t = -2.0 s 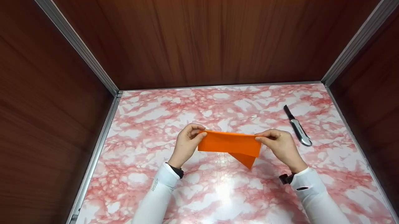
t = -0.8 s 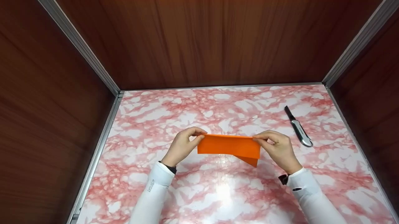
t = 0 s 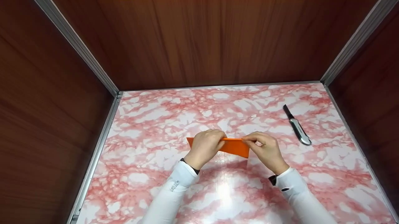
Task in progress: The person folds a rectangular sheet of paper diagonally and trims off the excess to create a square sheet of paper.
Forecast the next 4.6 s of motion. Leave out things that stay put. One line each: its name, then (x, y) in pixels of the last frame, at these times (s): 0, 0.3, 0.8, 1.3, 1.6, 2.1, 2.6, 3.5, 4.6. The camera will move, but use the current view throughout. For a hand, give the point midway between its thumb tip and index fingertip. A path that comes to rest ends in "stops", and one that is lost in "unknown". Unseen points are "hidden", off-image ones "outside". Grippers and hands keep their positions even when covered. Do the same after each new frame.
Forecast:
left hand: (227, 139) (227, 140) (234, 139) (238, 140) (237, 141) (232, 143) (227, 144) (223, 144) (223, 142)

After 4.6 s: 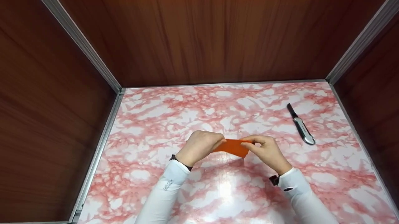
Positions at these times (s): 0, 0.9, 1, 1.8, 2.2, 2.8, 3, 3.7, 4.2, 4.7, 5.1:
orange paper sheet: (228, 147) (227, 148) (227, 148) (228, 148) (228, 147) (229, 145) (229, 144) (230, 141) stops
left hand: (226, 141) (223, 144) (223, 144) (222, 143) (220, 144) (217, 141) (217, 139) (209, 135) (207, 132) stops
right hand: (245, 140) (244, 141) (245, 141) (245, 140) (247, 140) (251, 138) (251, 137) (257, 135) stops

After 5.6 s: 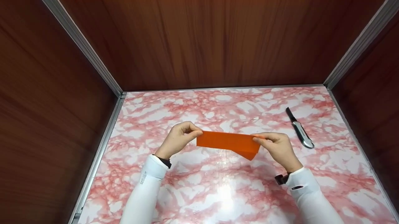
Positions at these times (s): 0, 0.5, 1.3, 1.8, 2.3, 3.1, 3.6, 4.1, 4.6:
orange paper sheet: (231, 142) (230, 143) (229, 148) (196, 142) (230, 148) (228, 144) (231, 142) (234, 144) (235, 145)
left hand: (204, 131) (212, 131) (237, 136) (243, 139) (234, 136) (225, 135) (214, 133) (209, 133) (207, 132)
right hand: (256, 136) (251, 136) (239, 138) (240, 140) (239, 139) (246, 135) (255, 134) (260, 132) (260, 132)

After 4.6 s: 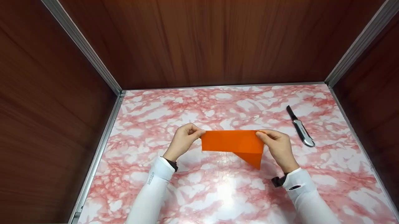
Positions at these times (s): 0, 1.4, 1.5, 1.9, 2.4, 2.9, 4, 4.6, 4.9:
orange paper sheet: (235, 144) (234, 153) (234, 154) (234, 154) (234, 154) (232, 153) (232, 148) stops
left hand: (207, 131) (224, 146) (230, 150) (236, 154) (236, 154) (235, 152) (231, 153) stops
right hand: (260, 130) (251, 139) (251, 139) (250, 137) (246, 151) (244, 157) (238, 163) (269, 140) (295, 131)

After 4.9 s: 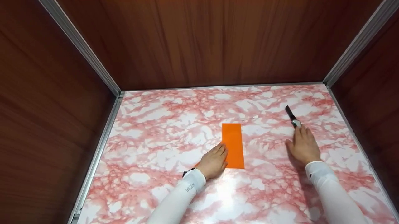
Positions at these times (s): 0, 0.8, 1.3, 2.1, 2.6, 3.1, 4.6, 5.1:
black and silver utility knife: (297, 125) (281, 132) (266, 142) (261, 147) (261, 146) (261, 148) (258, 154) (261, 156)
right hand: (294, 131) (285, 138) (274, 148) (266, 147) (265, 147) (265, 147) (259, 153) (262, 154)

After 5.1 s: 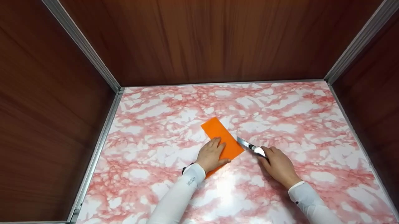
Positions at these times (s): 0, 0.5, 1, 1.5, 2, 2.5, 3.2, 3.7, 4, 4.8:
black and silver utility knife: (261, 152) (262, 152) (264, 153) (264, 158) (257, 158) (255, 158) (256, 158) stops

